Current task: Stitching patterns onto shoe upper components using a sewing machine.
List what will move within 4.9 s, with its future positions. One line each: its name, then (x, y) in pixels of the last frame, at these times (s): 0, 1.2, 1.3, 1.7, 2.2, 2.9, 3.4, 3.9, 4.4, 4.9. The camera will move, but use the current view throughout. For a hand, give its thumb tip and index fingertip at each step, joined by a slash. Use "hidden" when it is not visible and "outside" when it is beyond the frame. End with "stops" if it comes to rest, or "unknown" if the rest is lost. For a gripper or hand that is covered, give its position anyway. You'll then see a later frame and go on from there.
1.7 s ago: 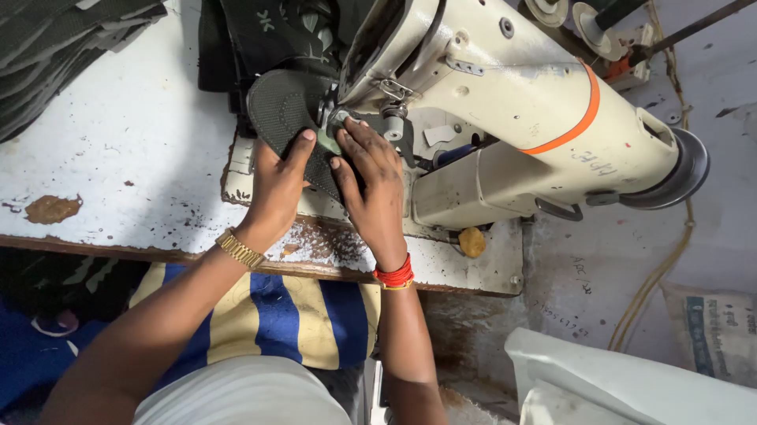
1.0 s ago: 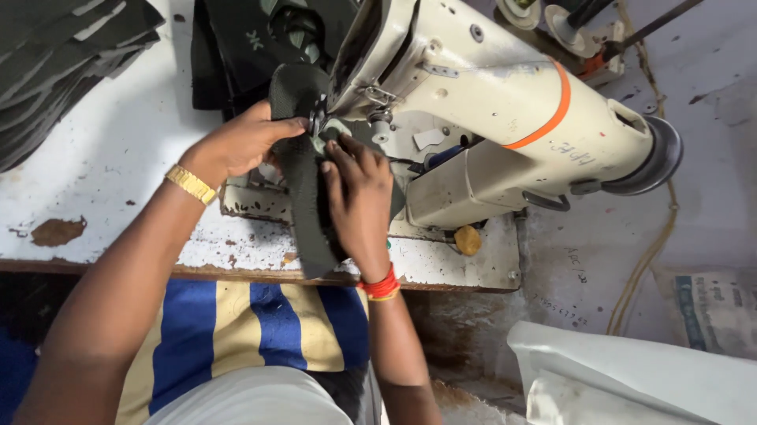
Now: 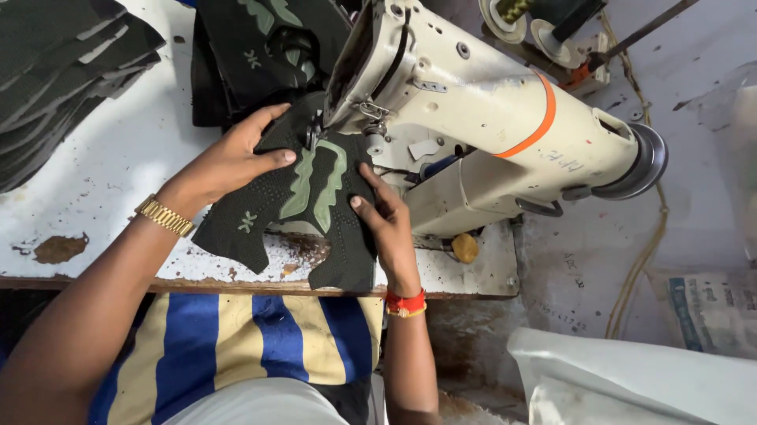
dark green shoe upper: (310, 183) (311, 173) (311, 172) (315, 162) (317, 153) (317, 144) (312, 124) (298, 120) (310, 62) (310, 62)
dark green shoe upper: (41, 35) (41, 35) (41, 35) (41, 35) (41, 35) (41, 35) (41, 35) (41, 35) (41, 35) outside
green thread snips: (376, 243) (376, 243) (376, 243) (376, 243) (376, 243) (376, 243) (376, 243) (376, 243) (354, 237) (356, 241)
left hand: (294, 155)/(290, 105) (305, 138)/(310, 91) (305, 136)/(314, 88) (302, 132)/(301, 86) (301, 126)/(290, 79) (311, 115)/(313, 67) (303, 95)/(294, 51) (289, 92)/(268, 48) outside outside
right hand: (351, 202)/(362, 166) (355, 196)/(358, 171) (354, 198)/(360, 172) (365, 174)/(363, 149) (374, 176)/(370, 164) (376, 174)/(366, 141) (379, 145)/(379, 136) (407, 177)/(422, 151) (360, 256)/(363, 236) (364, 260)/(367, 244)

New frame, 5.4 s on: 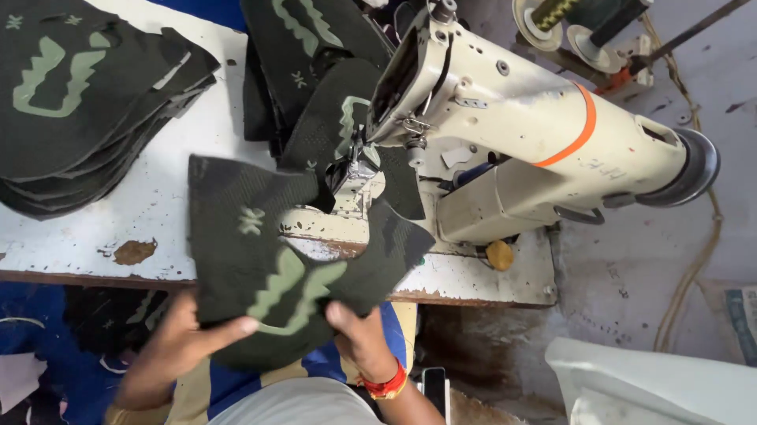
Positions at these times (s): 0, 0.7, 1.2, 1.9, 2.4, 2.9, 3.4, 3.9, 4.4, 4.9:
dark green shoe upper: (343, 130) (343, 130) (343, 130) (343, 130) (343, 130) (343, 130) (349, 73) (362, 49) (341, 38) outside
dark green shoe upper: (290, 283) (356, 200) (355, 193) (363, 179) (361, 174) (362, 172) (355, 170) stops
green thread snips: hidden hidden hidden (412, 245) (412, 245) (417, 239) (423, 234) (416, 167) hidden hidden
left hand: (251, 326)/(258, 297) (334, 183)/(339, 177) (338, 175)/(342, 166) (345, 158)/(344, 149) (340, 152)/(334, 135) (339, 150)/(331, 135) (296, 104)/(298, 87) (318, 80)/(317, 59) (319, 69)/(332, 55) (352, 46)/(336, 4)
right hand: (337, 321)/(324, 277) (389, 200)/(385, 189) (389, 191)/(383, 182) (397, 164)/(395, 164) (399, 154)/(399, 155) (408, 245)/(422, 225) (420, 242)/(425, 235) (417, 193)/(430, 163) (412, 152)/(403, 140) (413, 155)/(416, 147)

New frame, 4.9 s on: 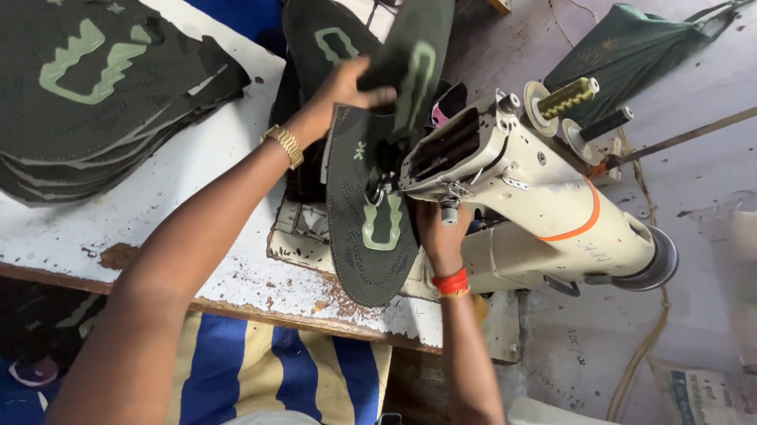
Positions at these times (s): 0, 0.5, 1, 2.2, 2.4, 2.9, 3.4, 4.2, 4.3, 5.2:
dark green shoe upper: (414, 71) (362, 113) stops
dark green shoe upper: (376, 213) (376, 213) (376, 220) (376, 213) (376, 213) (372, 214) (374, 200) (379, 212) (381, 211) (370, 196)
left hand: (395, 101)/(386, 60) (316, 190)/(266, 140) (366, 221)/(352, 189) (367, 214)/(349, 179) (367, 208)/(354, 173) (365, 198)/(373, 165) (359, 190)/(350, 154) (383, 170)/(374, 165) (379, 136)/(386, 133) (356, 200)/(354, 188)
right hand: (422, 204)/(426, 197) (381, 304)/(402, 275) (399, 234)/(398, 217) (400, 217)/(395, 204) (400, 220)/(396, 206) (393, 231)/(399, 213) (401, 209)/(396, 198) (375, 254)/(391, 224) (372, 260)/(387, 228) (374, 236)/(385, 210)

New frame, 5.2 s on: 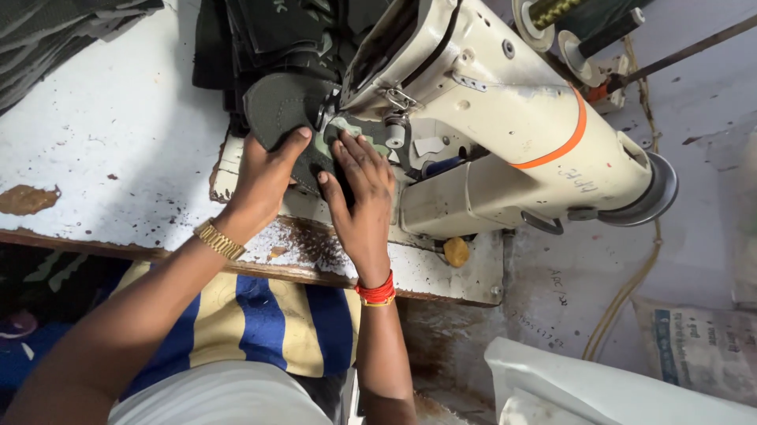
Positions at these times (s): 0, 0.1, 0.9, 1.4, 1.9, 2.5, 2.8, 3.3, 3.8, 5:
dark green shoe upper: (319, 128) (319, 129) (336, 146) (336, 169) (328, 175) (331, 167) (340, 161) (326, 160) (333, 152) (326, 133)
left hand: (303, 132)/(301, 118) (306, 133)/(306, 126) (321, 116)/(329, 116) (323, 122)/(336, 116) (312, 140)/(321, 96) (317, 134)/(324, 86) (320, 130)/(313, 77) (328, 121)/(349, 75) (317, 116)/(322, 71) (333, 95)/(341, 47)
right hand: (323, 175)/(335, 142) (323, 175)/(333, 141) (341, 172)/(348, 144) (363, 154)/(383, 132) (357, 183)/(380, 153) (371, 174)/(379, 147) (379, 162)/(383, 175) (368, 183)/(376, 160) (378, 156)/(372, 155) (379, 152)/(377, 145)

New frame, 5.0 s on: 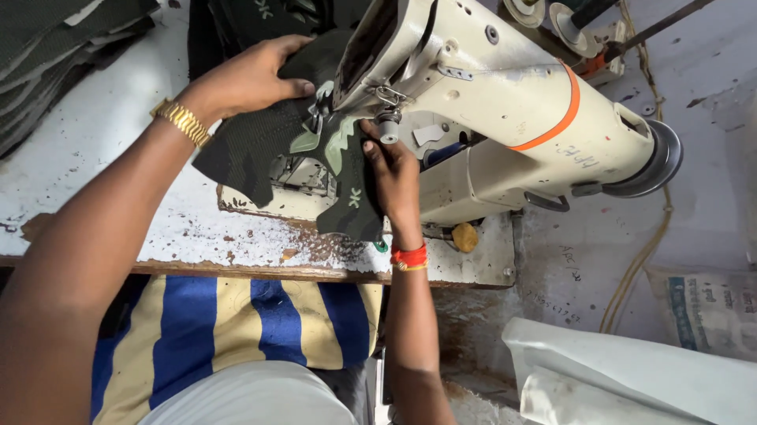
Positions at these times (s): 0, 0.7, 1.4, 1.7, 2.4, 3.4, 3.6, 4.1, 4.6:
dark green shoe upper: (310, 132) (283, 117) stops
dark green shoe upper: (26, 19) (26, 19) (26, 19) (26, 19) (26, 19) (26, 19) (26, 19) (26, 19) outside
left hand: (315, 94)/(318, 45) (225, 87)/(213, 57) (221, 195)/(212, 174) (213, 191)/(202, 167) (205, 191)/(193, 167) (208, 205)/(194, 178) (198, 200)/(186, 172) outside outside
right hand: (368, 145)/(366, 139) (415, 166)/(422, 148) unknown

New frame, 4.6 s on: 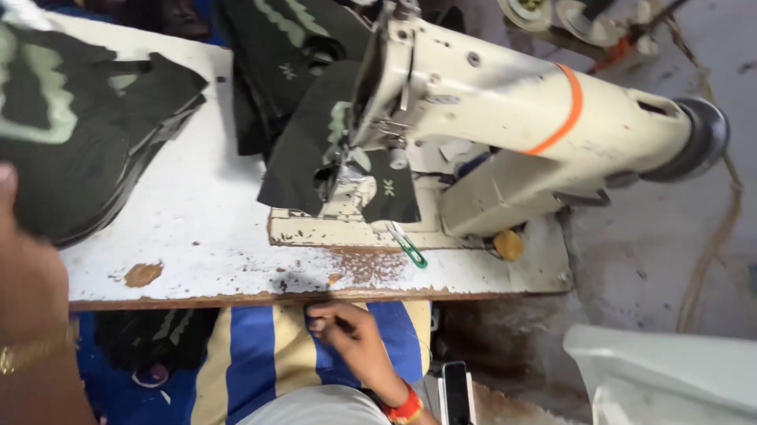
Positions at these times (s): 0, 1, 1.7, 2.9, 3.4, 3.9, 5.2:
dark green shoe upper: (331, 142) (331, 142) (331, 142) (331, 142) (331, 142) (346, 70) (324, 0)
dark green shoe upper: (36, 106) (351, 274) (362, 195) (366, 167) (371, 176) stops
green thread snips: (408, 246) (408, 246) (408, 246) (408, 246) (422, 243) (437, 241) (413, 159)
left hand: (38, 201)/(14, 175) (321, 278)/(323, 249) (336, 185)/(336, 172) (340, 156)/(330, 133) (289, 126)/(288, 108) (294, 93)/(303, 90) (308, 30)/(306, 8)
right hand: (319, 326)/(311, 313) (389, 290)/(395, 256) (392, 193)/(385, 189) (422, 180)/(425, 164) (409, 240)/(415, 230) (428, 245)/(435, 238) (404, 172)/(409, 151)

